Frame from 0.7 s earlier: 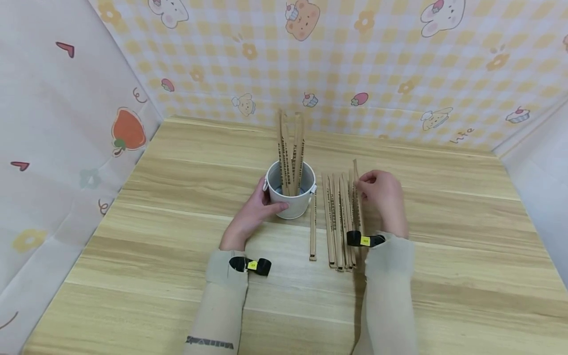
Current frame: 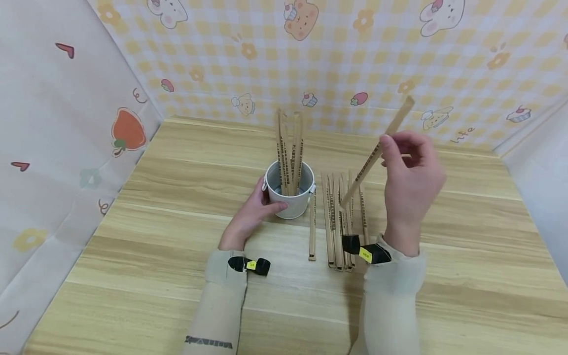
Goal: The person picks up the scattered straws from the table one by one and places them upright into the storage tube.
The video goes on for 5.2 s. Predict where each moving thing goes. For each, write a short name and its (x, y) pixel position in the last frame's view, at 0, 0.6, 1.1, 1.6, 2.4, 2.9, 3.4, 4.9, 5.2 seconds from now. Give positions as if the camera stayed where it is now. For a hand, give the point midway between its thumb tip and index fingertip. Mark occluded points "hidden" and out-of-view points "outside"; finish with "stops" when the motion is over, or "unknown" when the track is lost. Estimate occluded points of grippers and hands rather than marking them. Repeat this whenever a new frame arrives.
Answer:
paper-wrapped straw: (377, 151) (369, 131) (342, 136) (311, 149) (301, 155) (301, 154) (301, 154) hidden hidden
right hand: (385, 135) (382, 121) (350, 123) (314, 134) (305, 146) (315, 152) (338, 158) (360, 194) (360, 197)

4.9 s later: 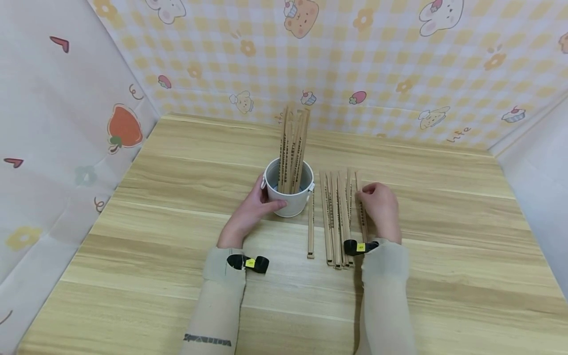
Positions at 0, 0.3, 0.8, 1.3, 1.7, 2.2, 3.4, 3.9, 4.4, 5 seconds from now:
paper-wrapped straw: (363, 215) (365, 211) (368, 207) (369, 175) (369, 147) (369, 131) (308, 156) stops
right hand: (359, 193) (359, 195) (365, 188) (374, 155) (375, 137) (373, 128) (310, 150) (305, 157) (309, 158) (344, 166)

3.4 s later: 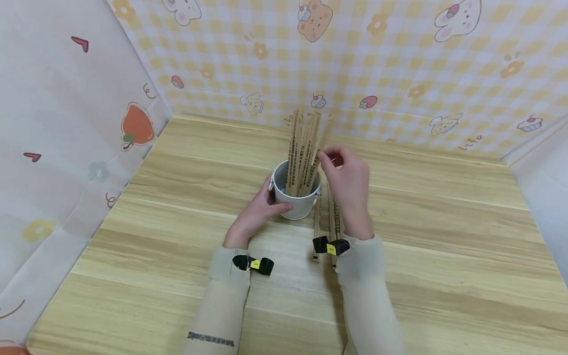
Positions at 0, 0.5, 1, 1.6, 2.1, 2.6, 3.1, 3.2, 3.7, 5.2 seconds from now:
paper-wrapped straw: (357, 218) (357, 218) (357, 218) (357, 218) (357, 218) (358, 217) (356, 217) (357, 217) (358, 215) (370, 132)
right hand: (320, 153) (314, 160) (318, 161) (353, 170) (368, 178) (358, 192) (353, 201) (353, 202) (358, 200) (363, 134)

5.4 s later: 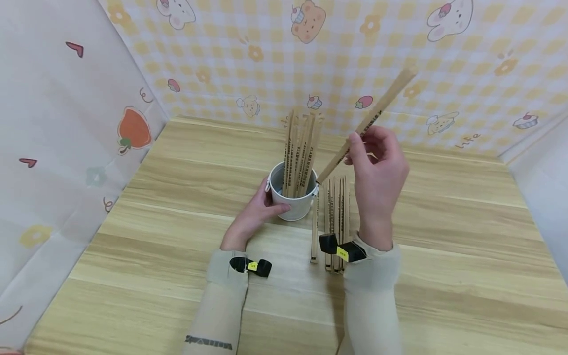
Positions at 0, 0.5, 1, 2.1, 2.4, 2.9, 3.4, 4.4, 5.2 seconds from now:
paper-wrapped straw: (365, 127) (347, 131) (327, 145) (313, 157) stops
right hand: (353, 132) (337, 137) (320, 148) (307, 170) (322, 168) (341, 177) (348, 184) (343, 197) (346, 198)

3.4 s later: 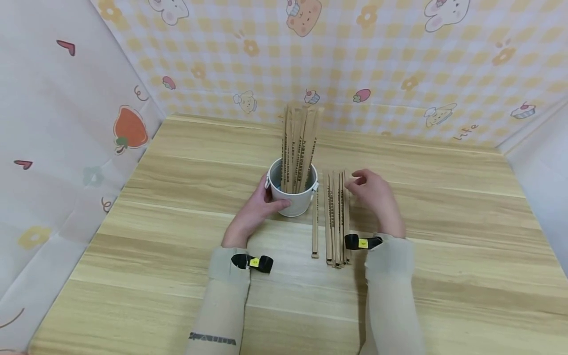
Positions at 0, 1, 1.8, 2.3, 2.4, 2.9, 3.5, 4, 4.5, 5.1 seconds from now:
paper-wrapped straw: (347, 216) (345, 215) (348, 214) (356, 206) (358, 201) (366, 163) (375, 130) (352, 131) (320, 147) (311, 154)
right hand: (347, 179) (342, 191) (346, 193) (354, 187) (357, 183) (372, 150) (377, 128) (354, 129) (324, 140) (312, 152)

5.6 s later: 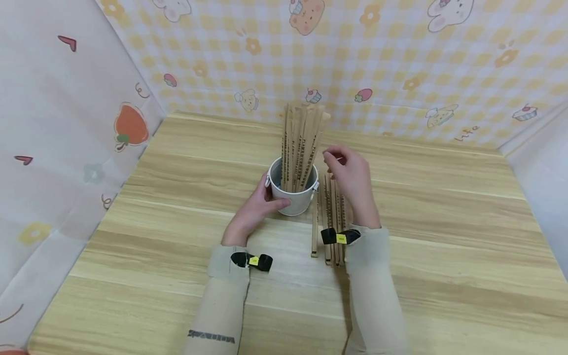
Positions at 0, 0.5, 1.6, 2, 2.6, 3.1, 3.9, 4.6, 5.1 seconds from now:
paper-wrapped straw: hidden (344, 214) (343, 214) (347, 213) (352, 202) (358, 167) (378, 131) (347, 139) (321, 151)
right hand: (322, 152) (340, 161) (341, 184) (341, 187) (347, 174) (369, 138) (399, 119) (360, 121) (329, 132)

